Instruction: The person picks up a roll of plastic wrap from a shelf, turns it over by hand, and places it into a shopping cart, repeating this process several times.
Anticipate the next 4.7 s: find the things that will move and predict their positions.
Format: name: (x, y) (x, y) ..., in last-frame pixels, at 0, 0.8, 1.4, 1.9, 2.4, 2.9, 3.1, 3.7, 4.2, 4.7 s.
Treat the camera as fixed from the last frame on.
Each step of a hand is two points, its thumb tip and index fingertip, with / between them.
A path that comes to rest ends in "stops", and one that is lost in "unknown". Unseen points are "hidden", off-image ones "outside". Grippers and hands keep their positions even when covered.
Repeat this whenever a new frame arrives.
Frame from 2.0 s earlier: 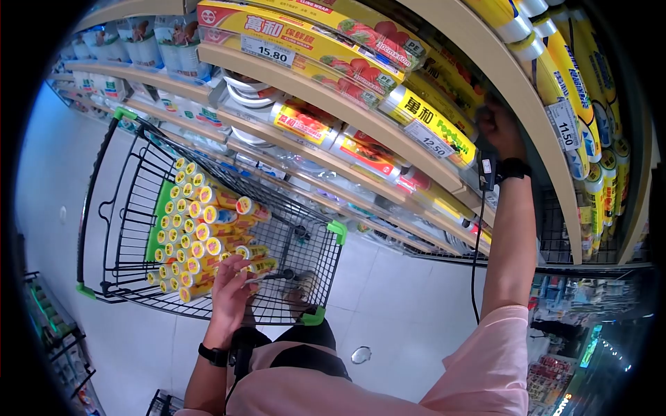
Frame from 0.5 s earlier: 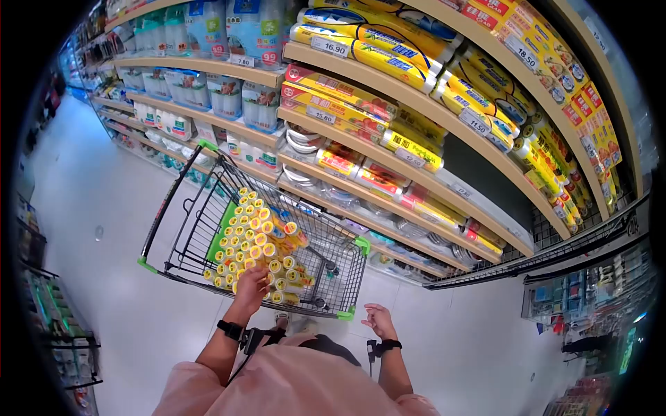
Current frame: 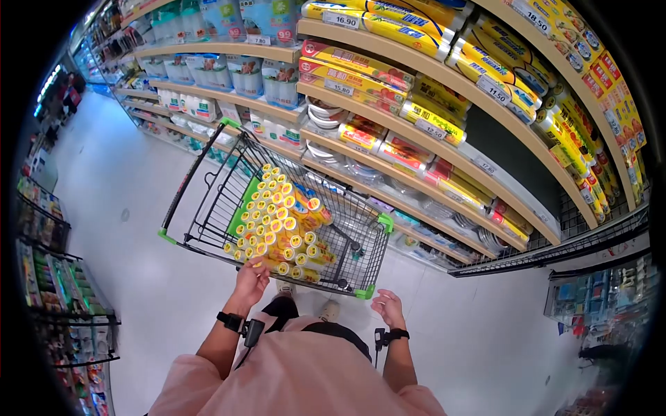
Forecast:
yellow plastic wrap roll: hidden (308, 238) (304, 228) (330, 227) (386, 219) (430, 215) (441, 215) (425, 240) (446, 236) (452, 241)
left hand: (263, 265)/(261, 258) (222, 222)/(222, 218) (224, 208)/(223, 207) (246, 208)/(245, 203) (347, 198)/(349, 184) (393, 190)/(395, 188) (400, 200)/(412, 210) (416, 221)/(415, 204) (424, 209)/(423, 203) (425, 199)/(425, 218)
right hand: (380, 299)/(378, 291) (306, 245)/(313, 231) (305, 236)/(312, 231) (335, 230)/(347, 229) (421, 233)/(418, 231) (456, 240)/(461, 223) (439, 236)/(446, 214) (444, 261)/(451, 238) (470, 262)/(479, 243) (479, 265)/(489, 244)

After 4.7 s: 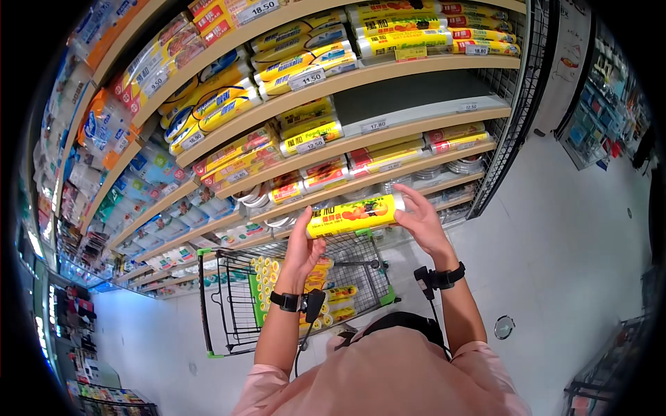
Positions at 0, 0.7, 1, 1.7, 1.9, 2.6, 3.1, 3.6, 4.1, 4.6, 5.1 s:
yellow plastic wrap roll: (355, 215) (362, 210) (370, 219) (343, 220) (341, 226) (353, 231) (333, 256) (326, 253) (348, 241) (320, 131) (305, 117)
left hand: (305, 208)/(323, 217) (323, 212)/(321, 206) (384, 233)/(358, 205) (314, 210)/(312, 208) (305, 218)/(321, 219) (318, 230)/(345, 238) (333, 254)/(330, 250) (299, 256)/(310, 255) (311, 252)/(320, 252) (284, 277)/(291, 279) (268, 281)/(274, 282)
right hand: (396, 211)/(395, 186) (415, 203)/(399, 203) (403, 210)/(392, 202) (390, 214)/(376, 212) (391, 211)/(375, 209) (349, 253)/(347, 219) (341, 268)/(338, 241) (353, 242)/(357, 241) (378, 227)/(381, 237) (348, 124)/(354, 133) (325, 102)/(325, 102)

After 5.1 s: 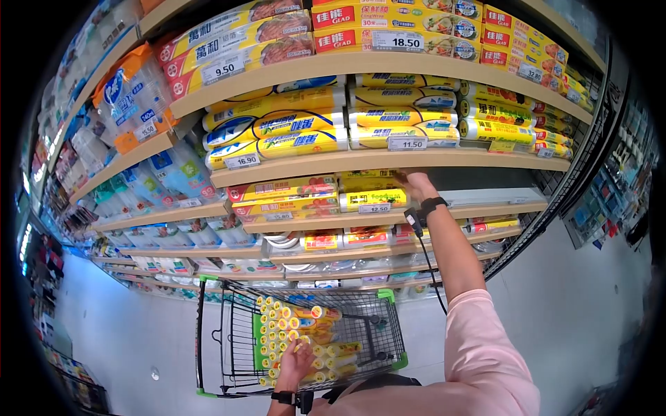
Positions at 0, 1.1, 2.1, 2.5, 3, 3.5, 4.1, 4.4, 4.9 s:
yellow plastic wrap roll: (346, 348) (346, 348) (338, 347) (347, 344) (363, 324) (394, 317) (400, 308) (410, 314) (399, 304)
left hand: (293, 339)/(299, 340) (316, 359)/(321, 361) (244, 362)/(248, 363) (249, 360)/(252, 361) (296, 346)/(301, 346) (358, 318)/(360, 307) (395, 325)/(375, 301) (417, 343)/(410, 311) (359, 313)/(355, 297)
right hand: (399, 164)/(397, 163) (421, 347)/(420, 347) (339, 353)/(333, 344) (345, 348)/(348, 338) (385, 322)/(386, 319) (431, 314)/(422, 307) (429, 302)/(418, 292) (428, 291)/(412, 288) (438, 301)/(428, 287)

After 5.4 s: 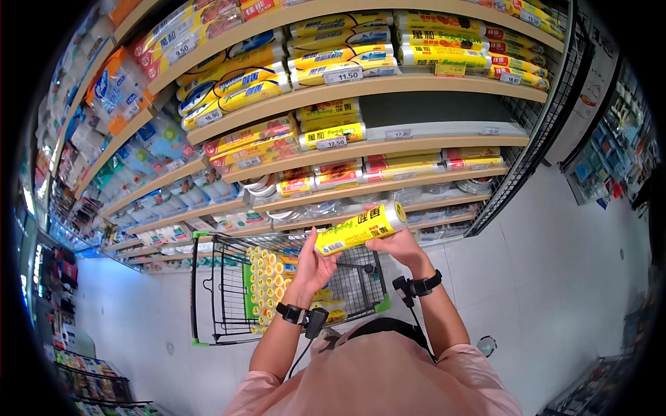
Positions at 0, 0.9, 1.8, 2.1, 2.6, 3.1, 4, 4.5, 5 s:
yellow plastic wrap roll: (360, 229) (356, 249) (327, 245) (331, 255) (334, 235) (343, 125) (330, 119) stops
left hand: (313, 228)/(334, 236) (355, 255)/(343, 233) (335, 251)/(319, 237) (308, 254)/(306, 250) (299, 246)/(299, 236) (286, 269)/(288, 265) (313, 283)/(311, 280) (316, 297)/(316, 298) (259, 314)/(256, 310)
right hand: (367, 246)/(367, 210) (354, 263)/(357, 225) (354, 261)/(352, 244) (362, 263)/(359, 248) (370, 227)/(371, 218) (375, 116)/(381, 117) (382, 270)/(379, 269) (384, 288)/(382, 289) (338, 299)/(339, 298)

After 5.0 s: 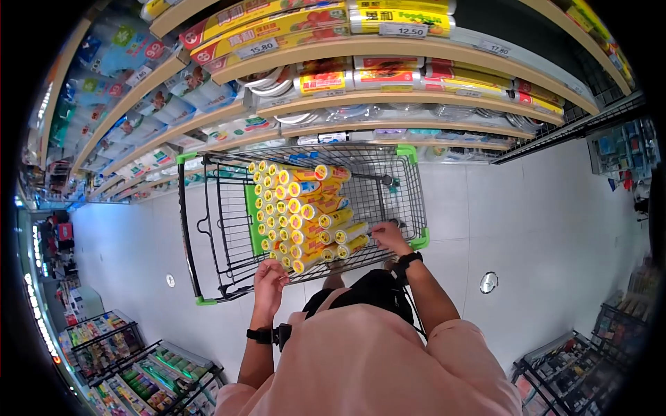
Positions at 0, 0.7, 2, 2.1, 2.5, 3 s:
yellow plastic wrap roll: (352, 232) (340, 220) (416, 174) (428, 170) (448, 169) (413, 194)
left hand: (280, 271)/(276, 265) (244, 281)/(240, 278) (384, 213)/(369, 192) (396, 213)/(382, 196) (391, 203)/(405, 205) (391, 176)/(393, 167)
right hand: (371, 233)/(372, 230) (337, 220)/(333, 210) (464, 184)/(447, 166) (455, 186)/(438, 169) (460, 183)/(446, 158) (444, 231)/(454, 182)

